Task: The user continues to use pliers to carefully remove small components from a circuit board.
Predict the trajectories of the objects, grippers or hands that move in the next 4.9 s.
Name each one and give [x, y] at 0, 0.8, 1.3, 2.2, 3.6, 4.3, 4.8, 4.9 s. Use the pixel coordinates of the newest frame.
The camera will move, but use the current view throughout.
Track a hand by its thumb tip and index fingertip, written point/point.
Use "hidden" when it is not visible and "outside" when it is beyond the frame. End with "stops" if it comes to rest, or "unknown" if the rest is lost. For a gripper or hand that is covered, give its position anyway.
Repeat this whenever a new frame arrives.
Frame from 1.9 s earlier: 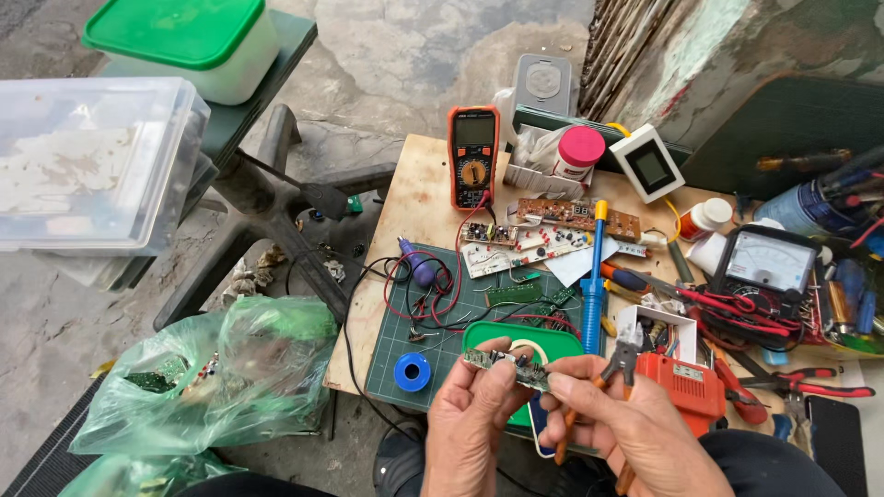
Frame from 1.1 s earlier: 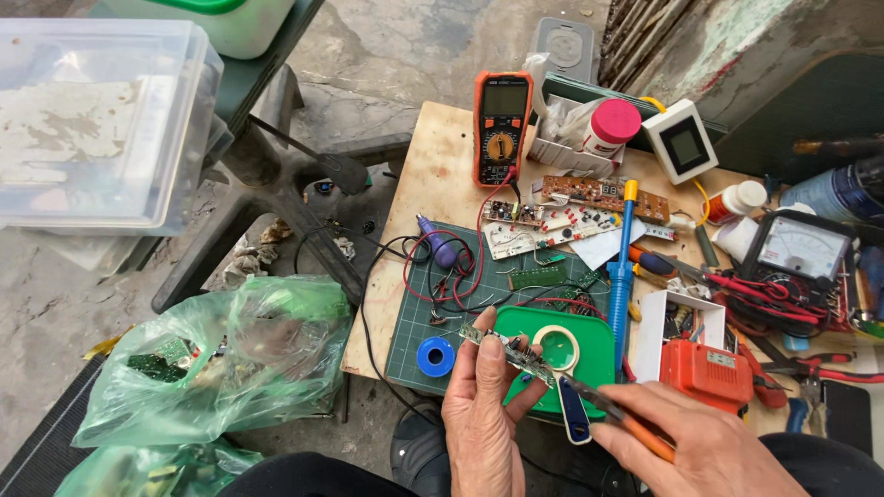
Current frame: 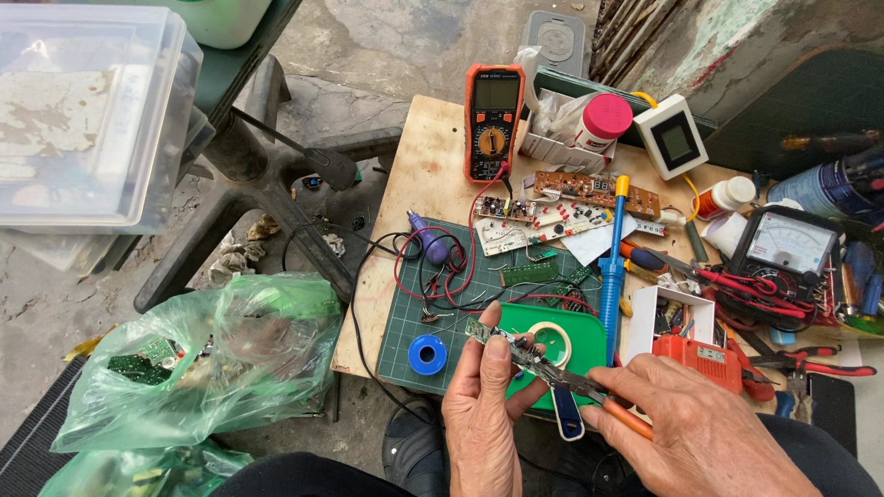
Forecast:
left hand: [497, 341]/[497, 308] [489, 342]/[499, 312] [494, 341]/[496, 314] [501, 345]/[504, 317] [510, 347]/[517, 321] [509, 347]/[517, 328] stops
right hand: [587, 420]/[589, 376] [589, 417]/[597, 376] [582, 424]/[591, 386] [579, 428]/[587, 382] [583, 429]/[592, 405] [584, 437]/[591, 388] [583, 434]/[587, 409] [581, 434]/[588, 410]

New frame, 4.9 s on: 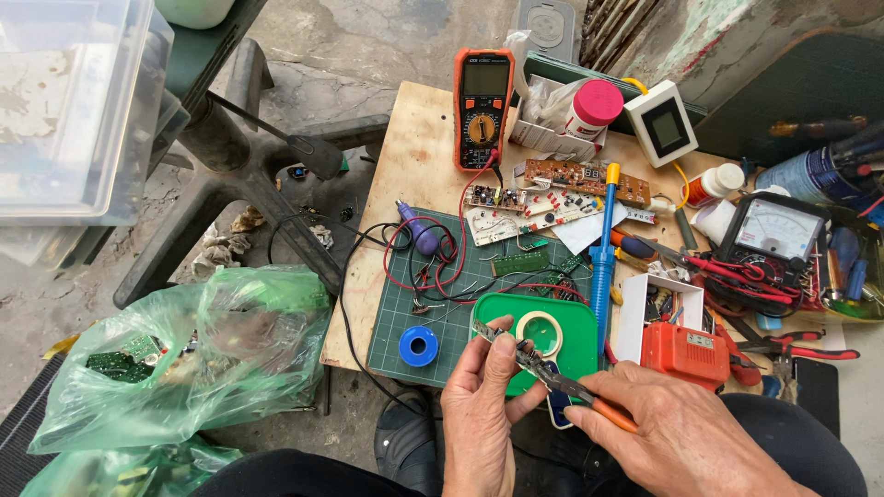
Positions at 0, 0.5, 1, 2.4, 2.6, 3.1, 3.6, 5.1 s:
orange-handled cutting pliers: [587, 396] [586, 397] [589, 397] [581, 395] [581, 400] [588, 404] [585, 407] [605, 391]
left hand: [506, 338]/[512, 321] [505, 338]/[514, 317] [507, 338]/[518, 316] [512, 340]/[512, 321] [509, 339]/[511, 321] [526, 345]/[527, 323] [521, 344]/[524, 325] [488, 338]/[507, 323]
right hand: [572, 421]/[579, 397] [574, 418]/[580, 398] [575, 417]/[575, 405] [569, 421]/[569, 379] [571, 424]/[574, 377] [572, 430]/[575, 386] [573, 424]/[577, 396] [582, 403]/[580, 422]

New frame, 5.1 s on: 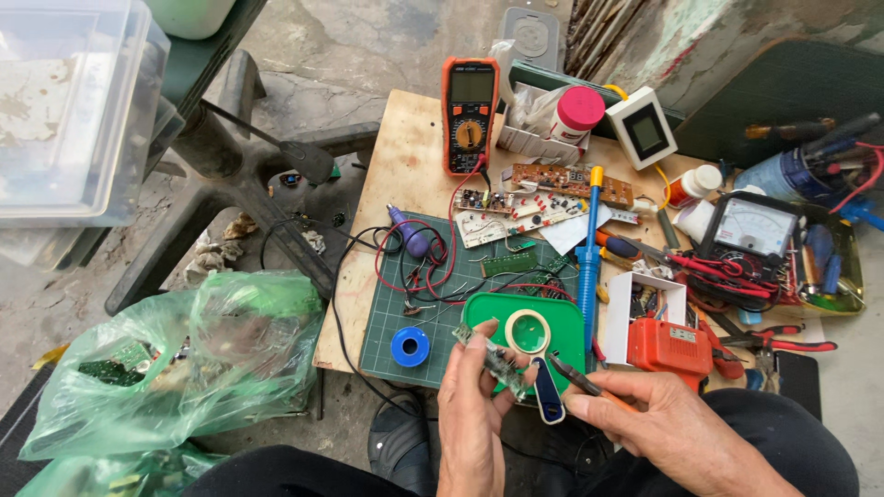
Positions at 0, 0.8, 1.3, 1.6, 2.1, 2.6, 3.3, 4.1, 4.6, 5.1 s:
small narrow green circuit board: [493, 362] [560, 429] [558, 401] [551, 395] [532, 394] [513, 377] [444, 386] [461, 375] [479, 378] [485, 376]
orange-handled cutting pliers: [591, 388] [621, 428] [654, 438] [660, 357] [619, 350] [597, 346] [520, 329] [549, 361] stops
left hand: [476, 339]/[495, 323] [574, 375]/[585, 415] [580, 364]/[588, 379] [577, 361]/[578, 379] [551, 354]/[565, 377] [549, 358]/[551, 363] [420, 365]/[431, 339] [429, 372]/[435, 351] [447, 365]/[459, 361] [454, 365]/[473, 356]
right hand: [570, 401]/[568, 420] [613, 448]/[599, 474] [645, 448]/[612, 453] [618, 380]/[615, 352] [578, 365]/[579, 349] [560, 361]/[560, 346] [501, 338]/[504, 335] [525, 355]/[517, 364] [522, 372]/[518, 362] [531, 368]/[526, 359]

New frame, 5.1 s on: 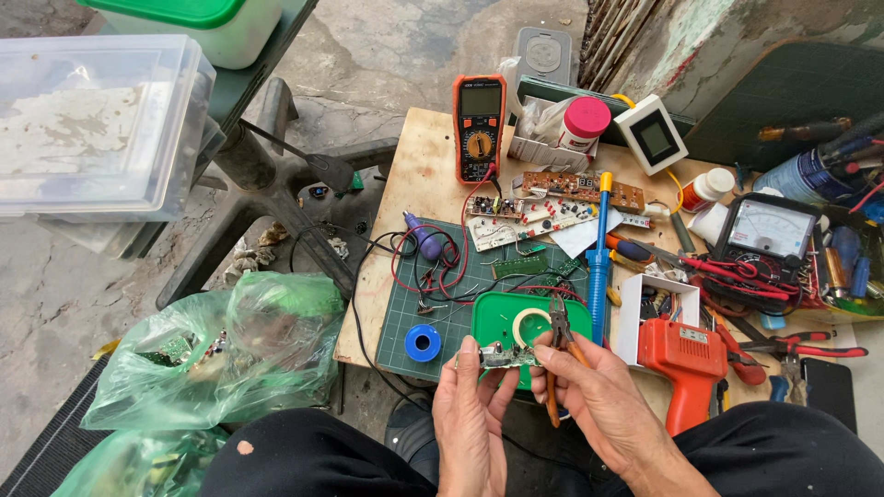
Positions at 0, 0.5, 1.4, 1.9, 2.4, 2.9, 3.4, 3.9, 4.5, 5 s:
small narrow green circuit board: [496, 358] [512, 352] [518, 351] [517, 350] [523, 349] [522, 349] [526, 351] stops
orange-handled cutting pliers: [562, 342] [574, 335] [588, 339] [591, 341] [594, 339] [604, 338] [597, 344] [602, 340] [591, 349] [601, 341]
left hand: [465, 344]/[485, 339] [489, 343]/[500, 339] [497, 345]/[523, 337] [501, 354]/[512, 328] [519, 356]/[521, 325] [518, 353]/[515, 347] [529, 365]/[522, 332] [529, 361]/[518, 346] [535, 362]/[530, 350] [534, 363]/[528, 350]
right hand: [540, 351]/[535, 344] [552, 344]/[550, 334] [564, 346]/[559, 335] [565, 347]/[560, 338] [568, 345]/[562, 333] [573, 347]/[570, 337] [566, 357]/[567, 340] [568, 346]/[572, 337] [563, 353]/[563, 333] [564, 352]/[577, 336]

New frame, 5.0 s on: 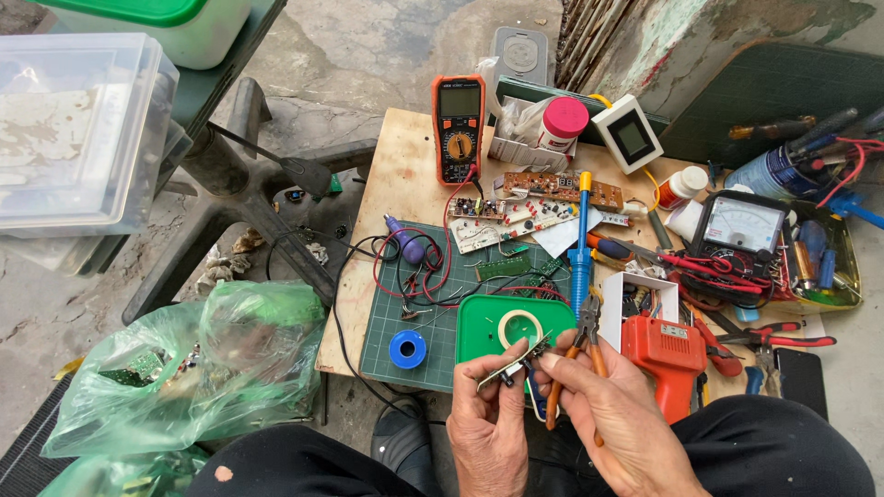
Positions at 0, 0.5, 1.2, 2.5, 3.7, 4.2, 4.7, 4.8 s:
orange-handled cutting pliers: [584, 347] [589, 344] [586, 349] [586, 382] [583, 388] [580, 381] stops
right hand: [548, 358]/[561, 342] [544, 358]/[558, 351] [544, 357]/[554, 348] [581, 405]/[578, 373] [582, 409]/[581, 374] [578, 404]/[579, 371] stops

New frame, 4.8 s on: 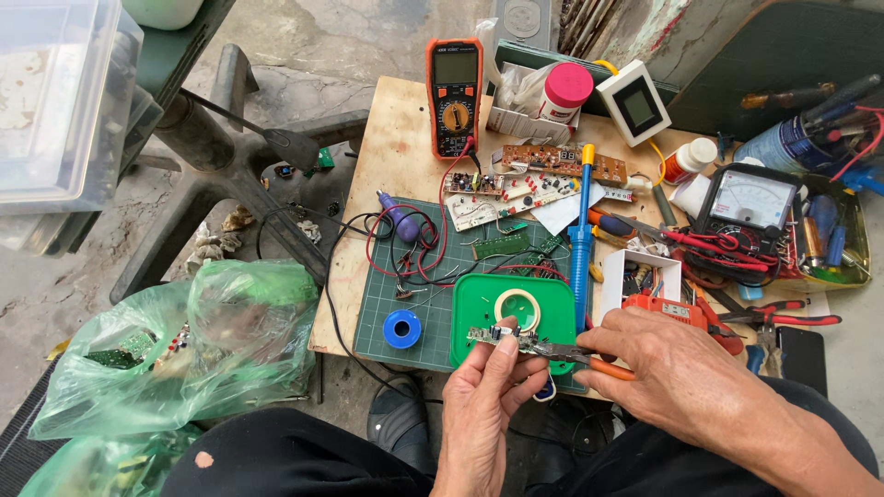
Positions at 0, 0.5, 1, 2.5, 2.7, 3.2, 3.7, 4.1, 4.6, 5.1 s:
orange-handled cutting pliers: [583, 358] [584, 360] [584, 358] hidden [584, 426] [582, 407] stops
left hand: [509, 341]/[519, 322] [513, 345]/[531, 350] [528, 354]/[522, 323] [503, 360]/[481, 311] [512, 362]/[489, 310] [515, 361]/[494, 311] [516, 362]/[500, 317] [515, 363]/[497, 322] [514, 363]/[501, 325] [518, 361]/[507, 321]

